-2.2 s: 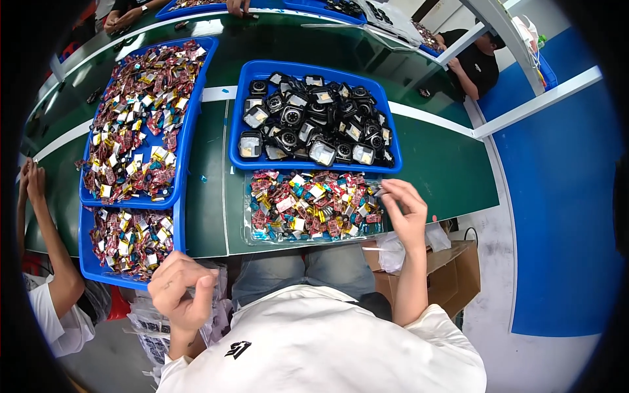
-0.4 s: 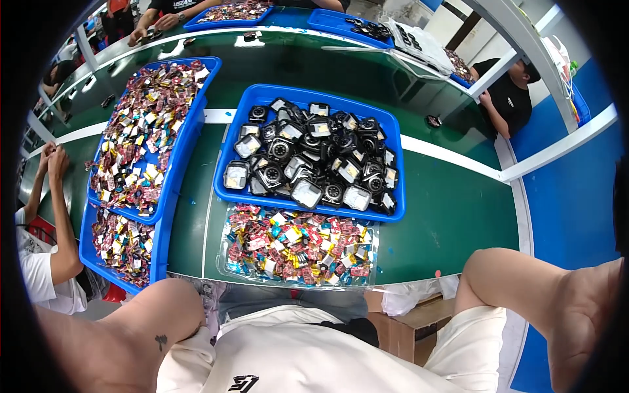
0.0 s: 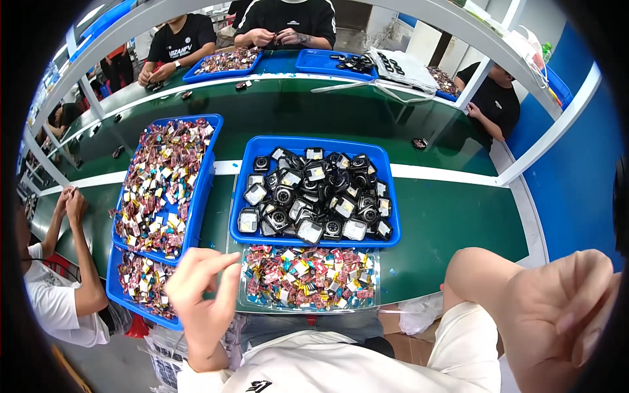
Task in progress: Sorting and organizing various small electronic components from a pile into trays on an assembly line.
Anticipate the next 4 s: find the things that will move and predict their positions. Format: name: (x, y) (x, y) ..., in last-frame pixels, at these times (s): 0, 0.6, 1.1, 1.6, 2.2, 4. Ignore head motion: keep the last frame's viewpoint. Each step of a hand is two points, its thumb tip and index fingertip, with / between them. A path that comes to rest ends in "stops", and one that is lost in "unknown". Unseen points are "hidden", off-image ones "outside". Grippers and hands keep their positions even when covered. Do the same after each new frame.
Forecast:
red circuit board with battery: hidden (292, 228) (342, 147) (333, 153) (335, 148) (328, 129)
left hand: (230, 265)/(232, 260) (280, 237)/(273, 232) (325, 160)/(322, 152) (327, 166)/(324, 148) (341, 154)/(336, 153) (326, 129)/(325, 122)
right hand: (556, 333)/(578, 311) (300, 236)/(293, 223) (344, 168)/(340, 147) (353, 140)/(351, 131) (357, 142)/(354, 151) (346, 122)/(346, 114)

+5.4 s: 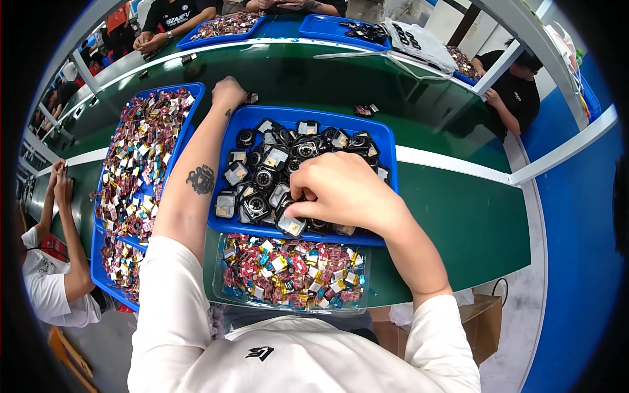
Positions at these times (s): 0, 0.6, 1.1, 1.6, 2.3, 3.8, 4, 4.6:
red circuit board with battery: (252, 98) (250, 95) (244, 87) hidden hidden hidden hidden hidden
black smartwatch case: (245, 98) (242, 95) (235, 88) hidden hidden hidden hidden hidden
red circuit board with battery: hidden (272, 232) (338, 125) (354, 132) (349, 125) (295, 115) (287, 109) (311, 132)
black smartwatch case: hidden hidden hidden hidden hidden (334, 141) (340, 122) (340, 136)
left hand: (245, 91)/(235, 88) (298, 99)/(301, 92) (323, 146)/(320, 114) (290, 117)/(296, 109) (311, 126)/(305, 122) (311, 118)/(309, 121) (314, 119)/(312, 118) (321, 139)/(322, 133)
right hand: (298, 206)/(307, 194) (288, 239)/(293, 222) (354, 113)/(364, 118) (331, 124)/(327, 118) (342, 131)/(335, 124) (342, 143)/(335, 132) (340, 121)/(329, 107) (326, 149)/(310, 127)

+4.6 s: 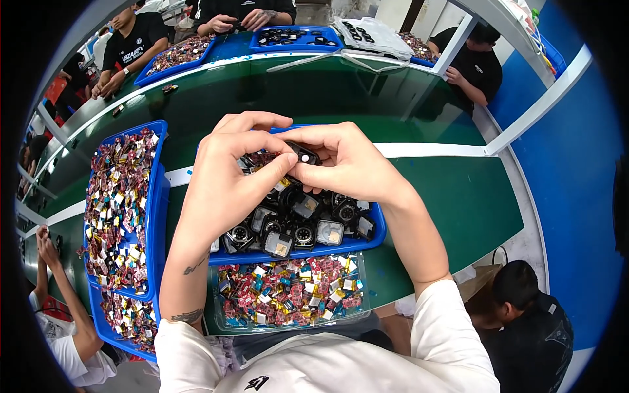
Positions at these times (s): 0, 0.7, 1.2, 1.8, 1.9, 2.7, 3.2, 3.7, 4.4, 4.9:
red circuit board with battery: (272, 159) (267, 160) (302, 143) (298, 128) (296, 127) (359, 116) (319, 123) stops
black smartwatch case: (303, 156) (291, 164) (305, 133) (293, 129) (287, 126) (353, 116) (305, 126) stops
red circuit board with battery: hidden hidden hidden hidden hidden hidden hidden (273, 269) (295, 189) (305, 177)
left hand: (286, 159)/(286, 151) (284, 156)/(283, 150) (290, 151)/(285, 148) (288, 135)/(276, 132) (293, 135)/(278, 134) (227, 88)/(229, 98) (235, 86)/(240, 108) (266, 116)/(269, 117) (301, 210)/(299, 175) (291, 187)/(287, 176)
right hand: (294, 168)/(273, 148) (296, 163)/(271, 152) (314, 131)/(296, 119) (306, 131)/(295, 114) (304, 132)/(295, 112) (358, 107)/(360, 108) (293, 261)/(286, 243) (283, 272)/(282, 263) (310, 184)/(307, 176) (319, 167)/(317, 161)

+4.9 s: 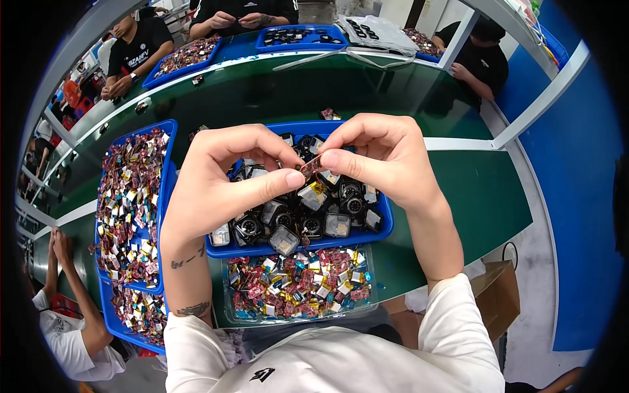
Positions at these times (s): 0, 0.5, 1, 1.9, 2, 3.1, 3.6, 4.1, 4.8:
red circuit board with battery: (312, 168) (309, 158) (283, 154) (268, 151) (265, 149) (269, 152) (269, 153) (272, 152) (315, 143)
black smartwatch case: hidden hidden hidden (319, 152) (315, 150) (311, 146) (308, 149) (308, 150) (331, 137)
left hand: (297, 177)/(294, 167) (296, 166)/(287, 155) (305, 169)/(298, 156) (295, 150)/(294, 149) (294, 148)/(293, 148) (294, 145)/(291, 145) (294, 145)/(293, 146) (292, 143)/(290, 146) (309, 148)/(308, 143)
right hand: (324, 158)/(322, 153) (322, 157)/(318, 145) (326, 148)/(327, 146) (323, 157)/(323, 149) (321, 162)/(323, 154) (309, 149)/(300, 130) (305, 153)/(296, 131) (307, 144)/(298, 132) (325, 131)/(328, 120)

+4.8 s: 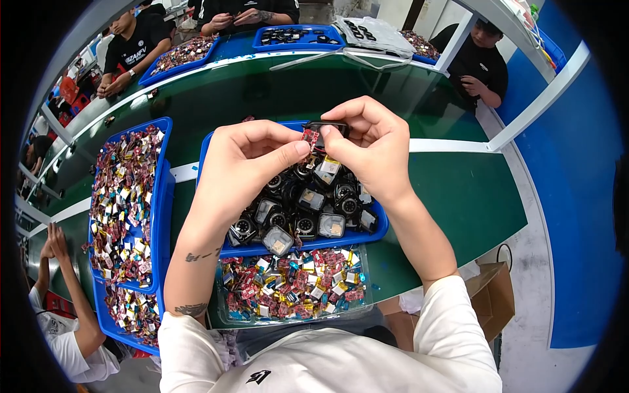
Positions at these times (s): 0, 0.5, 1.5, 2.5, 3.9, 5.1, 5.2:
red circuit board with battery: (312, 140) (311, 135) (324, 135) hidden hidden hidden hidden
black smartwatch case: (327, 136) (314, 130) (320, 135) hidden hidden hidden hidden
red circuit board with battery: hidden hidden hidden (297, 129) (282, 150) (229, 143) (230, 142)
black smartwatch case: (278, 241) (278, 241) (278, 241) (278, 241) (278, 241) (272, 230) (266, 213)
left hand: (305, 146)/(304, 141) (302, 137)/(289, 135) (253, 95)/(257, 106) (285, 137)/(275, 133) (294, 156)/(291, 143) (265, 138)/(259, 135) (264, 139)/(256, 138)
right hand: (321, 129)/(324, 119) (317, 135)/(321, 124) (316, 202)/(302, 185) (306, 132)/(302, 122) (319, 141)/(319, 140) (280, 233)/(271, 221) (275, 221)/(269, 208)

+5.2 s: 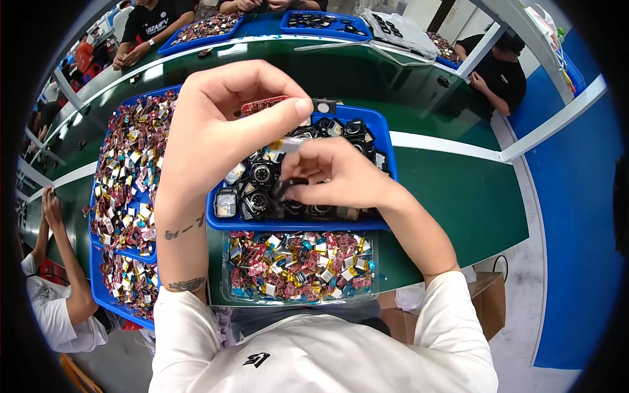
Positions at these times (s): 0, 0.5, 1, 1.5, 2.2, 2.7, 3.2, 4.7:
red circuit board with battery: (269, 106) (288, 121) (293, 119) (320, 107) (342, 105) (372, 86) hidden hidden
black smartwatch case: (286, 189) (326, 121) (330, 121) (344, 108) (350, 106) (371, 84) hidden hidden
left hand: (306, 109)/(297, 106) (309, 116)/(302, 117) (313, 115)/(309, 114) (320, 109)/(316, 107) (332, 111)/(322, 105) (308, 77)/(299, 88) (296, 55)/(302, 85) (324, 148)/(337, 101)
right hand: (295, 197)/(290, 183) (322, 129)/(310, 105) (330, 115)/(314, 99) (352, 102)/(338, 89) (351, 111)/(346, 94) (374, 83)/(371, 83) (362, 115)/(365, 107) (352, 136)/(347, 116)

